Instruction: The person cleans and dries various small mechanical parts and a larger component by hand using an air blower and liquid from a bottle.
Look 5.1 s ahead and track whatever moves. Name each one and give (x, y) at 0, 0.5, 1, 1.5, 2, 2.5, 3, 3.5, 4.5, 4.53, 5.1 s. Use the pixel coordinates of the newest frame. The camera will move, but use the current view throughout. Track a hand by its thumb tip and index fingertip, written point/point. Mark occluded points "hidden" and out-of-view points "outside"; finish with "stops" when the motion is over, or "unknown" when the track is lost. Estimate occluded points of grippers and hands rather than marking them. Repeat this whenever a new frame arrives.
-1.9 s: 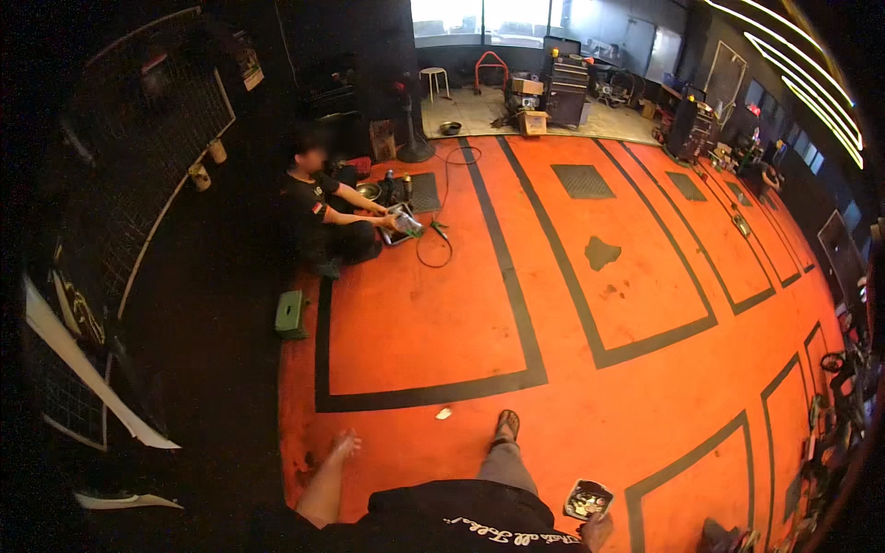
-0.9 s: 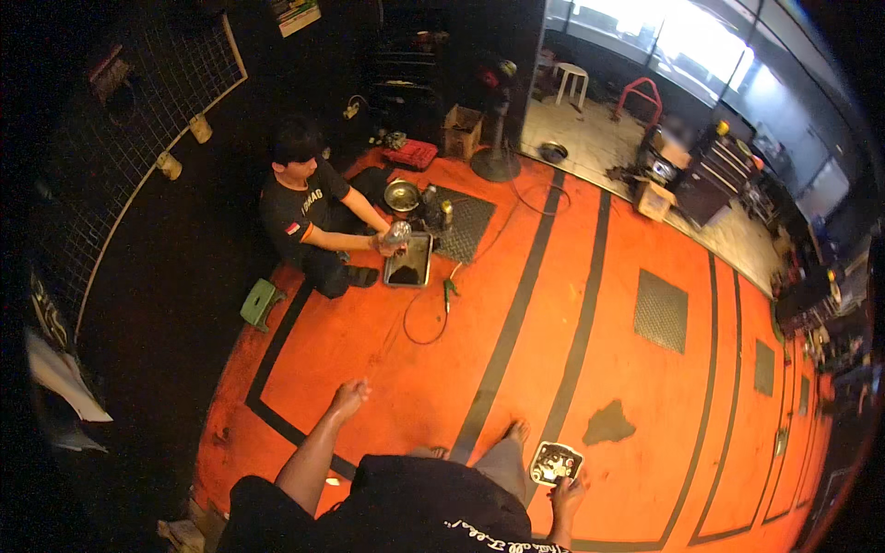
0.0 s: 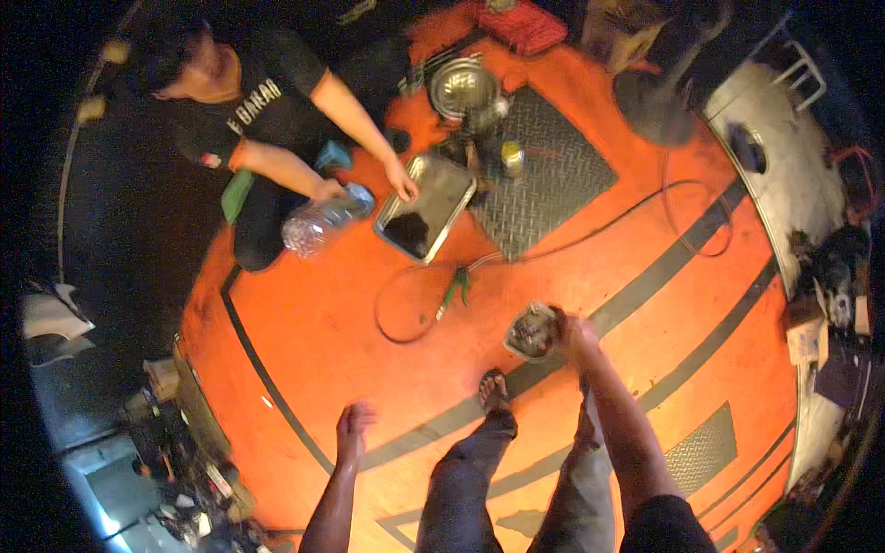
square metal engine cover holding small parts: (532, 332) (496, 329) (474, 344) stops
round metal sprocket: hidden hidden hidden (467, 352) (442, 371) (431, 358) (429, 356) (430, 345) hidden hidden hidden
green air blow gun with red hose: (458, 283) (458, 283) (458, 283) (458, 283) (458, 283) (467, 282) (466, 279) (472, 300) (422, 368) (420, 370) (427, 365)
left hand: (369, 407)/(376, 404) (484, 342)/(476, 337) (473, 359)/(471, 365) (473, 353)/(469, 360) (439, 368)/(446, 358) (428, 360)/(428, 352) (425, 356)/(428, 349) (426, 346)/(428, 339) (471, 311)/(471, 307) (469, 315)/(470, 311) (470, 352)/(477, 341)
right hand: (556, 330)/(559, 311) (502, 325)/(491, 315) (476, 333)/(471, 330) (464, 272)/(474, 275) (473, 279)/(474, 282) (461, 276)/(472, 271) (471, 269)/(482, 269) (477, 275)/(494, 264) (443, 339)/(452, 313) (441, 340)/(450, 314) (450, 341)/(444, 335)

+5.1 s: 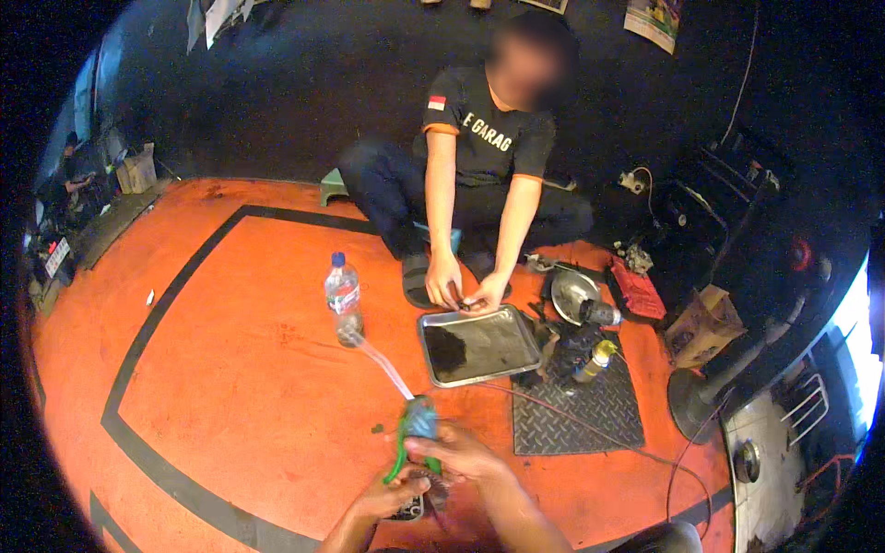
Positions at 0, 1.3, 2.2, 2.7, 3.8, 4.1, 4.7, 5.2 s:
round metal sprocket: hidden (328, 469) (347, 477) (338, 488) hidden hidden hidden (331, 477)
green air blow gun with red hose: (416, 429) (438, 489) (421, 507) (434, 490) (451, 463) (453, 450) (474, 466) (495, 456)
left hand: (427, 486)/(440, 482) (309, 456)/(322, 449) (326, 464)/(344, 455) (313, 480)/(333, 466) (327, 434)/(320, 418) (346, 434)/(348, 421) (332, 439)/(335, 434) (314, 465)/(338, 459)
right hand: (412, 454)/(400, 447) (430, 509)/(437, 502) (444, 516)/(450, 510) (448, 499)/(452, 490) (466, 475)/(469, 470) (457, 456)/(463, 470) (457, 485)/(461, 478) (485, 468)/(486, 465)

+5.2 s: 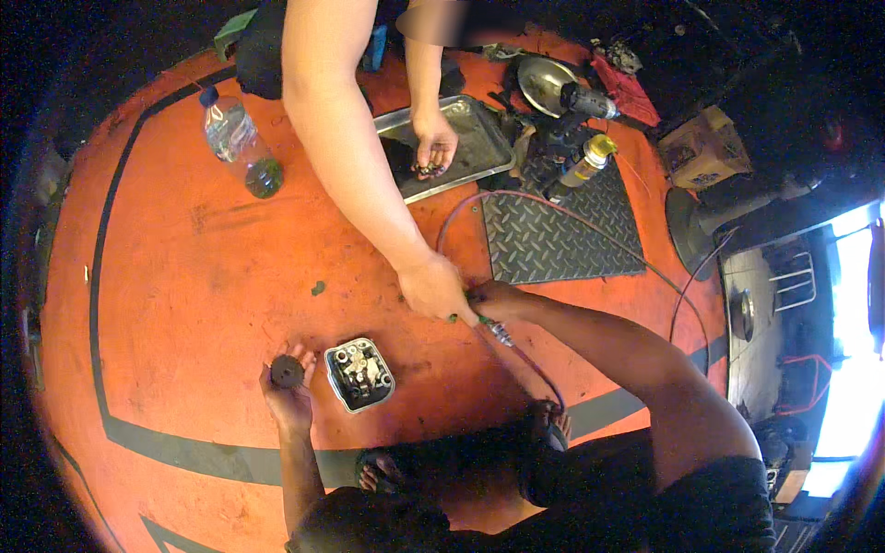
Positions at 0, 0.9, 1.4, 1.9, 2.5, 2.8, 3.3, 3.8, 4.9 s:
round metal sprocket: (286, 371) (332, 372) hidden hidden hidden hidden hidden hidden hidden
green air blow gun with red hose: (467, 307) (548, 53) stops
left hand: (263, 365)/(288, 344) (312, 365)/(332, 357) (304, 311)/(292, 315) (300, 316)/(276, 314) (301, 303)/(285, 306) (296, 324)/(278, 328) (267, 337)/(248, 346) (272, 326)/(258, 326) (311, 289)/(283, 293)
right hand: (461, 313)/(463, 306) (561, 304)/(565, 301) (546, 286)/(558, 286) (514, 283)/(522, 277) (535, 280)/(541, 275) (482, 254)/(483, 246) (482, 234)/(484, 229) (376, 367)/(369, 363) (363, 373)/(365, 369)

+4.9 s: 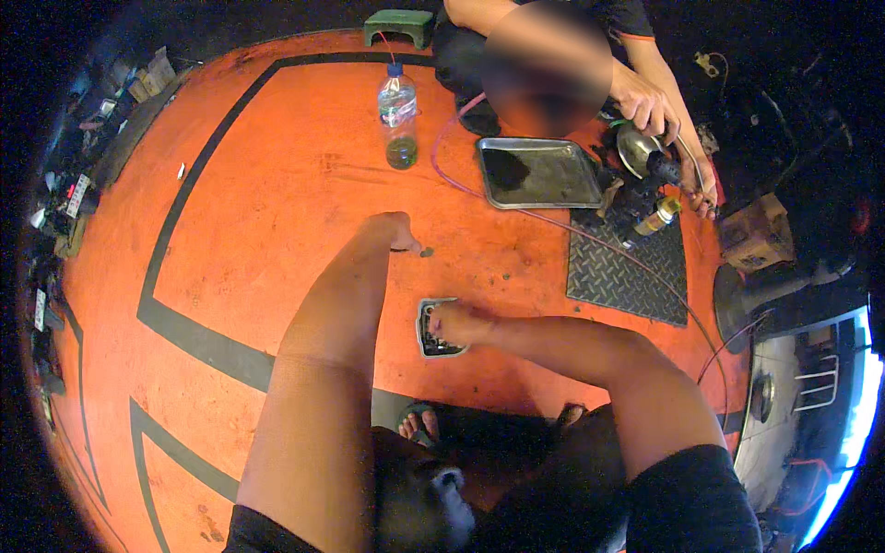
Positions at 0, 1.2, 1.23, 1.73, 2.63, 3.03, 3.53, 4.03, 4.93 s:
left hand: (420, 251)/(393, 248) (428, 245)/(406, 251) (428, 244)/(405, 250) (431, 252)/(416, 254) (423, 261)/(403, 257) (435, 290)/(430, 279) (450, 347)/(449, 321) (452, 362)/(453, 335) (455, 357)/(457, 322)
right hand: (438, 333)/(439, 332) (511, 340)/(531, 332) (511, 341)/(532, 332) (522, 337)/(533, 321) (518, 338)/(524, 331) (520, 338)/(525, 331) (524, 330)/(530, 328) stops

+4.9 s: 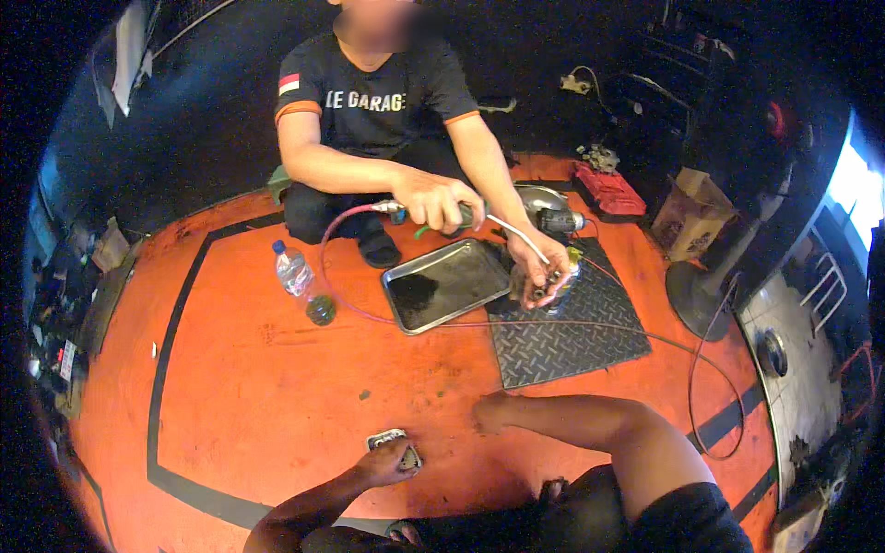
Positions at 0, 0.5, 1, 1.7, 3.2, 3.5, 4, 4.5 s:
round metal sprocket: hidden hidden hidden hidden (340, 428) (320, 414) (274, 407) (283, 413)
green air blow gun with red hose: (452, 216) (452, 216) (452, 216) (452, 216) (462, 392) (397, 391) (316, 419) (303, 374)
left hand: (415, 474)/(408, 444) (409, 472)/(400, 442) (408, 471)/(399, 442) (409, 470)/(404, 439) (324, 418)/(349, 407) (299, 405)/(322, 390) (252, 402)/(268, 383) unknown
right hand: (482, 428)/(488, 425) (495, 459)/(500, 454) (518, 462)/(521, 452) (431, 331)/(438, 313) (514, 394)/(518, 400) (475, 365)/(448, 399) (422, 444)/(393, 428) (398, 375)/(399, 355)

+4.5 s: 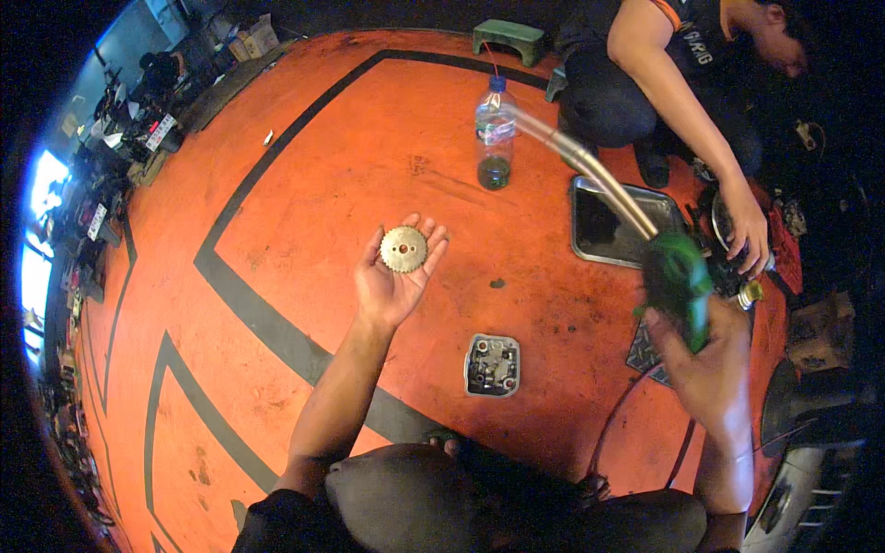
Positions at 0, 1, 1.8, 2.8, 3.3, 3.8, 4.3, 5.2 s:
round metal sprocket: (426, 261) (438, 283) (453, 287) (453, 291) (451, 294) (453, 294) hidden hidden
green air blow gun with red hose: (676, 283) (559, 360) (576, 350) (579, 364) (567, 386) (578, 378) (552, 424) (574, 400)
right hand: (646, 320)/(655, 296) (544, 391)/(562, 356) (554, 390)/(576, 370) (562, 400)/(586, 380) (560, 410)/(574, 374) (567, 411)/(591, 388) (559, 438)/(566, 399) (580, 416)/(600, 397)

